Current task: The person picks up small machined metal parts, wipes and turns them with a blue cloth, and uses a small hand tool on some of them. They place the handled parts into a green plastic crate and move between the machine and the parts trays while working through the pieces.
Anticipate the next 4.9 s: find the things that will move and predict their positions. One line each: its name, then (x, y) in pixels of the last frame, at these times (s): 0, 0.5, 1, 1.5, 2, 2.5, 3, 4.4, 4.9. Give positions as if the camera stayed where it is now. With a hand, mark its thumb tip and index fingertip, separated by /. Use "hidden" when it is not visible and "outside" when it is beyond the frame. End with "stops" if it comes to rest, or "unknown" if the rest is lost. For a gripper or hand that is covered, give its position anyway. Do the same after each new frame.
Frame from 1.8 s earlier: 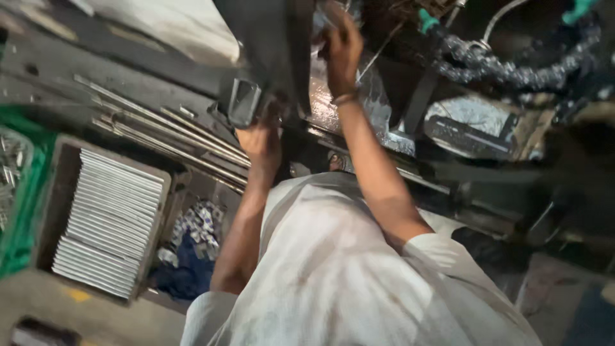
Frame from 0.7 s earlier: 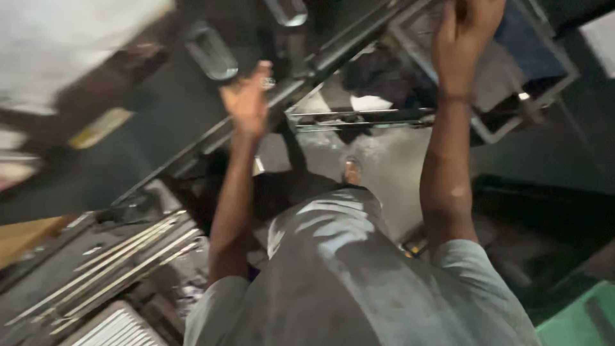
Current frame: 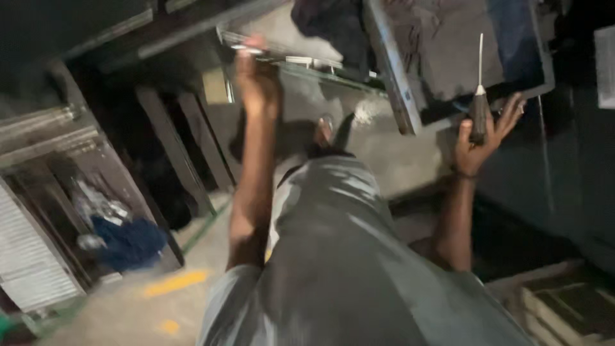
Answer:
dark-handled screwdriver-like tool: (480, 101) (373, 203) (413, 156) (429, 142) (385, 128) (454, 103) (460, 111) hidden hidden
small cylindrical metal part: (250, 49) (291, 136) (319, 131) (319, 127) (318, 120) (349, 79) (458, 191) (328, 253) (255, 265)
left hand: (241, 46)/(241, 29) (284, 135)/(294, 129) (316, 134)/(322, 123) (324, 144)/(314, 127) (313, 137)/(309, 118) (345, 78)/(350, 59) (457, 198)/(462, 189) (322, 248)/(317, 244) (256, 237)/(257, 236)
right hand: (465, 120)/(486, 97) (383, 202)/(381, 181) (426, 157)/(418, 142) (443, 137)/(429, 125) (412, 129)/(402, 119) (427, 121)/(450, 106) (456, 289)/(456, 287) (304, 237)/(291, 244) (95, 170)/(87, 164)

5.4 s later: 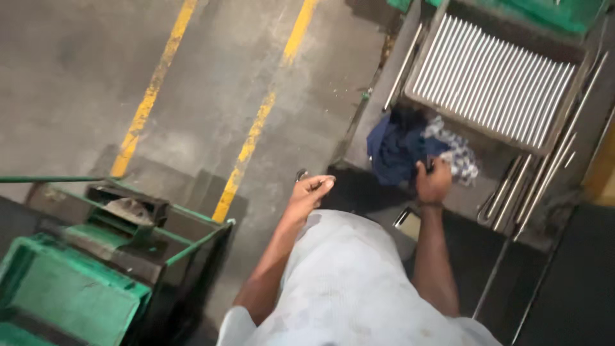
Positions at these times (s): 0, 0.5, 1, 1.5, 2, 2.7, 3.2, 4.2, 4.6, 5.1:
small cylindrical metal part: (317, 199) (359, 135) (328, 130) (361, 149) (389, 179) (373, 159) (363, 147) (280, 240) (195, 330) outside
small flat metal gauge: (430, 164) (369, 128) (359, 113) (379, 147) (411, 175) (429, 157) (481, 82) hidden hidden hidden
left hand: (331, 184)/(333, 179) (359, 144)/(363, 127) (338, 143)/(337, 126) (364, 157)/(362, 139) (392, 185)/(394, 169) (420, 154)/(410, 160) (379, 145)/(373, 144) (284, 239)/(275, 223) (196, 327)/(193, 318) outside
right hand: (419, 160)/(432, 157) (375, 132)/(379, 117) (361, 122)/(356, 106) (389, 147)/(385, 131) (418, 176)/(418, 162) (426, 158)/(435, 142) (468, 72)/(475, 72) (412, 90)/(417, 92) (176, 297)/(176, 291) (120, 302)/(116, 295)

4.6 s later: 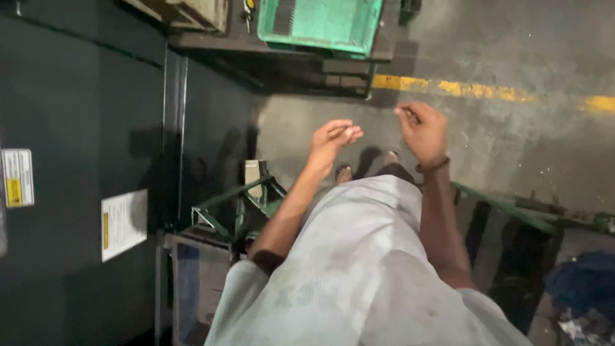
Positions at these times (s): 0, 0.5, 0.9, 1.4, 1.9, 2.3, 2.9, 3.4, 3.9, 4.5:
small cylindrical metal part: (344, 132) (257, 120) (258, 99) (265, 37) outside outside outside outside hidden hidden
thin metal pin gauge: hidden (332, 40) (334, 12) outside outside (313, 11) hidden hidden hidden hidden
left hand: (350, 133)/(352, 125) (268, 114)/(266, 109) (265, 99)/(263, 96) outside outside outside outside (184, 61)/(186, 66) (234, 108)/(231, 118) (239, 104)/(239, 113)
right hand: (402, 112)/(407, 109) (338, 38)/(344, 30) (339, 31)/(345, 18) (316, 3)/(320, 9) outside (326, 15)/(329, 29) outside outside outside outside

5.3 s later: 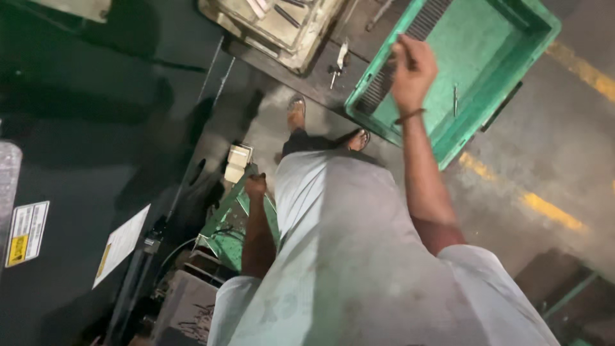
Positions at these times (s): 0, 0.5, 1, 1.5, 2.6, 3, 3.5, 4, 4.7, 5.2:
sliding machine door with wet window: (34, 226) (34, 226) (34, 226) (34, 226) (34, 226) (34, 226) (34, 226) (34, 226) (79, 212) (64, 214)
left hand: (269, 158)/(262, 163) (276, 129)/(271, 134) (271, 139)/(270, 142) (295, 112)/(285, 118) (416, 234)/(411, 229) (419, 258)/(416, 256) (327, 265)/(324, 258) (240, 209)/(237, 203) (65, 64)/(30, 38) (38, 88)/(41, 66)
right hand: (396, 48)/(400, 39) (397, 85)/(393, 78) (380, 97)/(374, 83) (398, 116)/(407, 104) (352, 263)/(347, 261) (333, 232)/(331, 230) (303, 186)/(301, 179) (158, 137)/(139, 116) (138, 71)/(124, 37) (137, 112)/(119, 72)

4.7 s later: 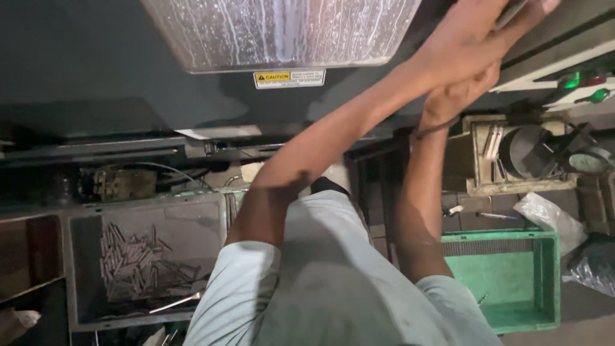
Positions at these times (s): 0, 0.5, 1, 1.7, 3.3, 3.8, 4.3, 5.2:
sliding machine door with wet window: (283, 48) (276, 41) (191, 42) (94, 51) (68, 60) (57, 59) (113, 22) (282, 12)
left hand: (541, 15)/outside (524, 3)/outside outside/(377, 26) (178, 4)/(178, 44) (69, 23)/(90, 69) (81, 57)/(34, 88) (192, 51)/(165, 62) (469, 33)/(451, 27)
right hand: (472, 55)/(478, 37) (429, 65)/(444, 41) (340, 92)/(340, 60) outside unknown

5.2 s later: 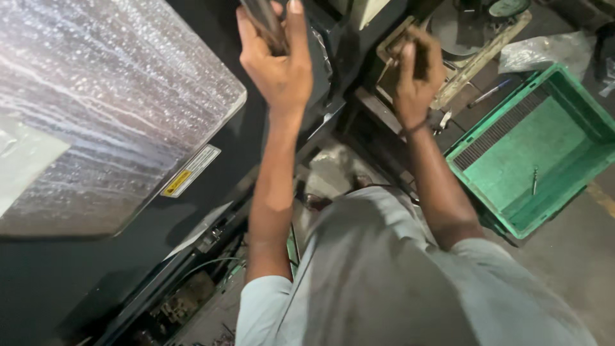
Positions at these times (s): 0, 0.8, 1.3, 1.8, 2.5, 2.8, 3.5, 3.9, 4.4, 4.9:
sliding machine door with wet window: (135, 135) (224, 188) (224, 188) hidden hidden hidden hidden hidden hidden hidden
left hand: (296, 2)/(279, 9) (318, 87)/(299, 83) (367, 297)/(368, 296) outside outside outside outside outside outside outside
right hand: (409, 49)/(407, 37) (356, 134)/(331, 140) (375, 315)/(387, 313) outside outside outside outside outside outside outside

